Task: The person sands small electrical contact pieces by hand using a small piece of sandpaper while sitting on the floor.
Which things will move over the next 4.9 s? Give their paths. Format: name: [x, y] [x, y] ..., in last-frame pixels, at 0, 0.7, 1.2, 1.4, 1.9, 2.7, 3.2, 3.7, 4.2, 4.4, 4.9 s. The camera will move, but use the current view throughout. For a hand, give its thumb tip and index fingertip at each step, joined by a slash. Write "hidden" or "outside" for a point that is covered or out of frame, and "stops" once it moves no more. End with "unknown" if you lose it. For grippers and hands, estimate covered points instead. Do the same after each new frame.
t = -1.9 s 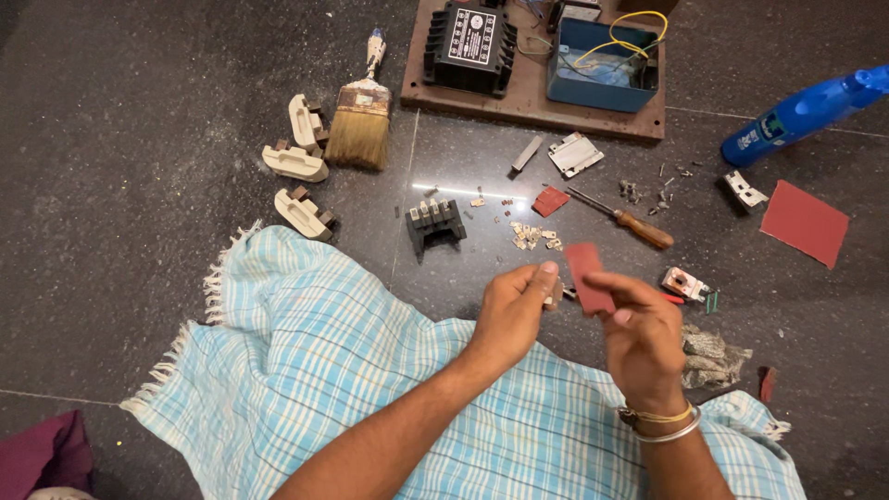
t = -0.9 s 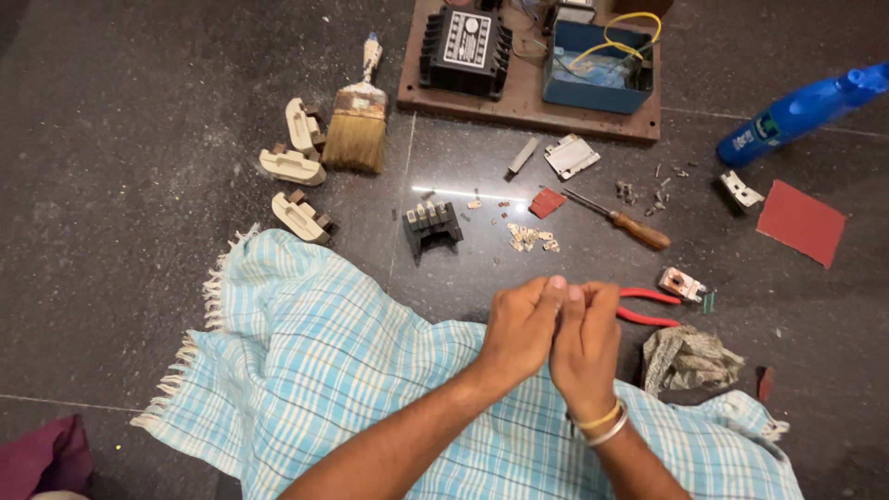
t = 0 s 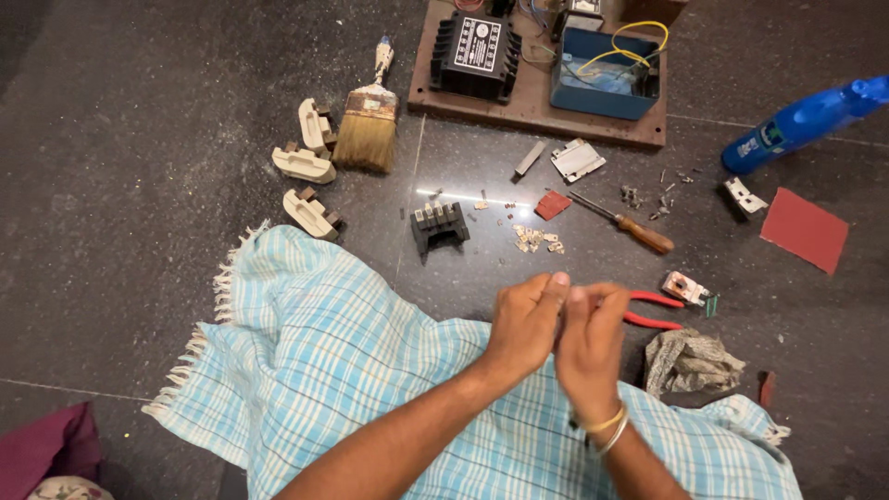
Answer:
left hand: [561, 276]/[560, 305] [563, 277]/[563, 307] [561, 276]/[561, 310] [560, 277]/[559, 309] [563, 279]/[562, 306] [567, 279]/[563, 306] [565, 283]/[566, 312] [562, 284]/[565, 314] [558, 283]/[573, 303] [562, 286]/[577, 290] [562, 294]/[574, 287]
right hand: [577, 289]/[584, 292] [577, 292]/[584, 295] [579, 288]/[581, 293] [576, 289]/[580, 295] [581, 286]/[585, 289] [581, 292]/[587, 296] [582, 292]/[583, 298] [609, 271]/[602, 288] [595, 289]/[591, 290] [600, 289]/[592, 293] [595, 274]/[593, 295]

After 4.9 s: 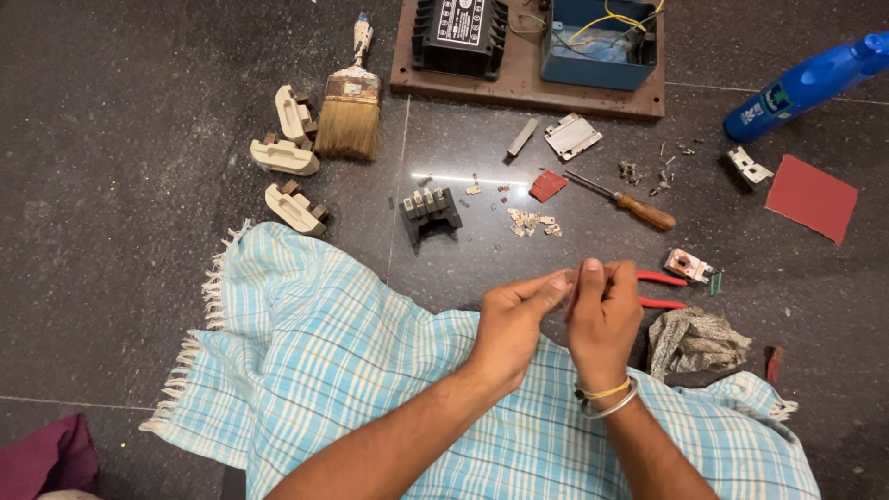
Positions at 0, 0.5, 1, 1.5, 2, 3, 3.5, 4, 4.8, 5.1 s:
small folded red sandpaper piece: [574, 296] hidden hidden hidden hidden hidden hidden [593, 299] [598, 303] [593, 294]
small metal contact piece: hidden hidden hidden hidden hidden hidden hidden [552, 276] [577, 289] [563, 280]
left hand: [558, 283]/[570, 275] [557, 285]/[567, 272] [555, 285]/[568, 275] [553, 286]/[567, 276] [554, 287]/[567, 279] [553, 283]/[561, 274] [551, 282]/[560, 274] [537, 270]/[550, 265] [565, 293]/[572, 294] [559, 284]/[561, 288]
right hand: [590, 261]/[590, 283] [578, 268]/[589, 284] [578, 269]/[587, 279] [575, 270]/[587, 275] [581, 262]/[592, 268] [570, 260]/[582, 284] [572, 261]/[583, 284] [606, 264]/[602, 278] [602, 263]/[594, 269] [589, 281]/[587, 267]

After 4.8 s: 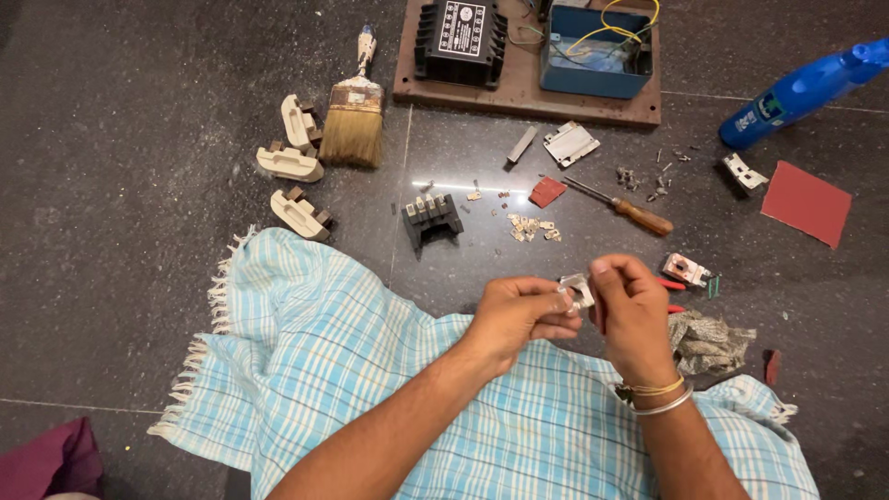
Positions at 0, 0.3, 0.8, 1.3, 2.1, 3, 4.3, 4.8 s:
small folded red sandpaper piece: [597, 306] [592, 297] [586, 291] [585, 294] [578, 288] [602, 270] [577, 288] [576, 286]
small metal contact piece: [576, 292] [563, 283] [565, 286] [561, 285] [565, 277] [576, 291] [557, 284] [556, 284]
left hand: [565, 295]/[572, 297] [559, 287]/[561, 291] [564, 288]/[566, 287] [559, 275]/[565, 275] [560, 269]/[565, 264] [567, 281]/[570, 275] [557, 275]/[562, 271] [556, 275]/[561, 271]
right hand: [601, 266]/[593, 273] [589, 284]/[586, 270] [578, 285]/[572, 290] [583, 282]/[592, 281] [579, 276]/[588, 281] [592, 269]/[599, 278] [580, 273]/[589, 279] [577, 271]/[586, 277]

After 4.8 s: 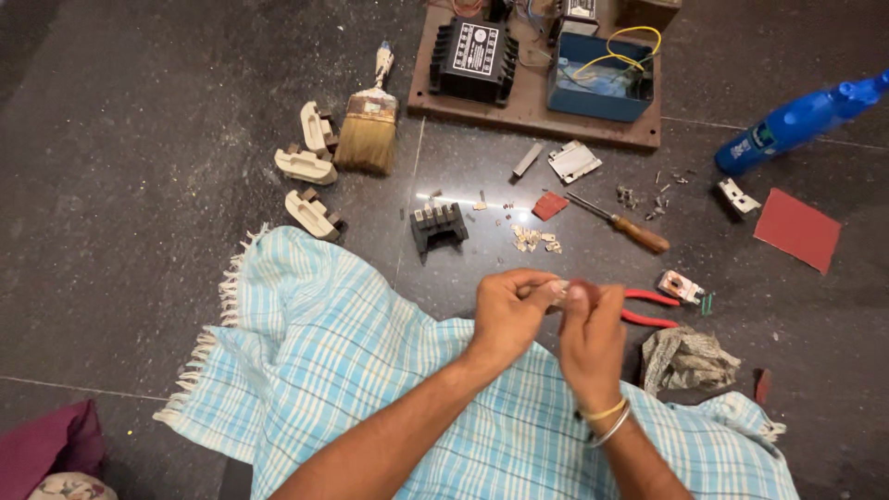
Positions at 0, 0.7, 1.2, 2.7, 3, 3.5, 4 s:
small metal contact piece: [560, 293] [560, 291] [561, 287] [557, 274] [563, 281] [562, 296] [557, 294]
left hand: [561, 285]/[565, 282] [556, 282]/[561, 279] [552, 279]/[557, 276] [547, 265]/[550, 264] [552, 273]/[556, 274] [565, 289]/[566, 291] [559, 289]/[560, 287]
right hand: [582, 282]/[589, 288] [579, 290]/[585, 295] [664, 302]/[648, 305] [667, 305]/[659, 303] [586, 294]/[590, 282] [585, 283]/[591, 284] [580, 284]/[586, 286]

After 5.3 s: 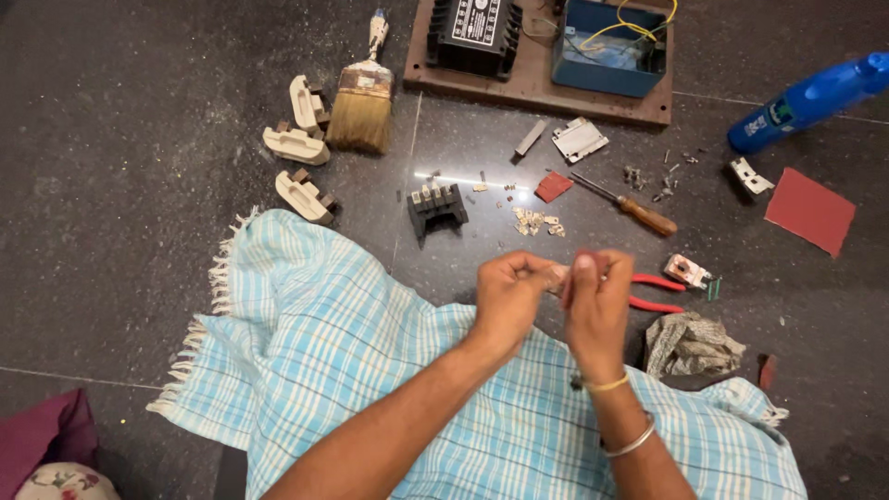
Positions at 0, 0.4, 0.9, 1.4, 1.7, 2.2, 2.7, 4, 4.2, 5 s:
small folded red sandpaper piece: [576, 275] [588, 293] [574, 290] [573, 293] [575, 293] hidden hidden hidden [606, 294] [577, 301]
small metal contact piece: [558, 279] [557, 274] [560, 292] [559, 294] [566, 295] [566, 298] [568, 288] [583, 296] [563, 292] [555, 302]
right hand: [585, 258]/[588, 266] [606, 270]/[606, 273] [581, 276]/[584, 285] [578, 281]/[583, 290] [588, 276]/[593, 287] [586, 273]/[593, 284] [589, 273]/[596, 283] [582, 292]/[586, 287] [629, 272]/[620, 281] [575, 283]/[587, 298]

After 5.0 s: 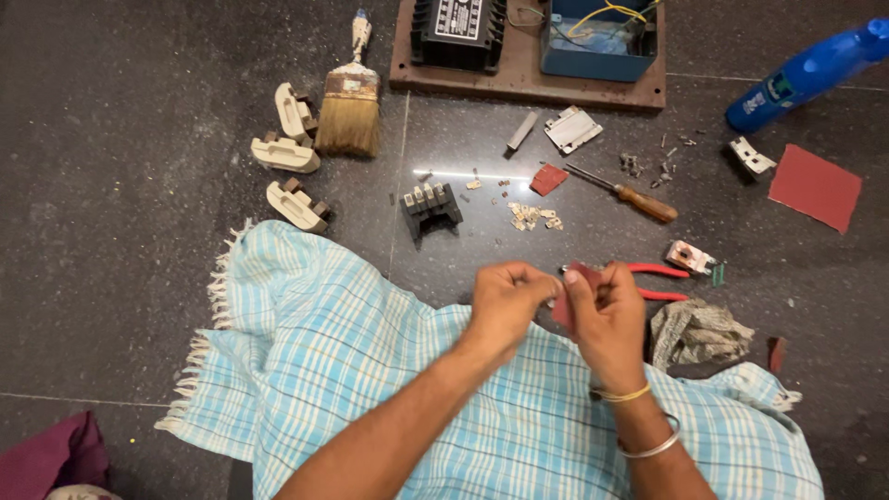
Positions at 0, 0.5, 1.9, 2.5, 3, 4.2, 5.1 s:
small folded red sandpaper piece: [575, 294] [568, 301] [595, 307] [589, 287] [582, 299] [585, 302] [592, 290]
small metal contact piece: [553, 297] [552, 289] [572, 290] [570, 313] [564, 298] [568, 324] [572, 317]
left hand: [554, 283]/[554, 286] [555, 282]/[554, 285] [561, 283]/[567, 285] [565, 301]/[574, 304] [557, 291]/[567, 299] [564, 311]/[566, 329] [568, 302]/[564, 322]
right hand: [572, 276]/[585, 292] [569, 278]/[579, 291] [593, 283]/[583, 299] [582, 278]/[575, 285] [579, 292]/[569, 299] [574, 282]/[574, 316] [576, 275]/[575, 307]

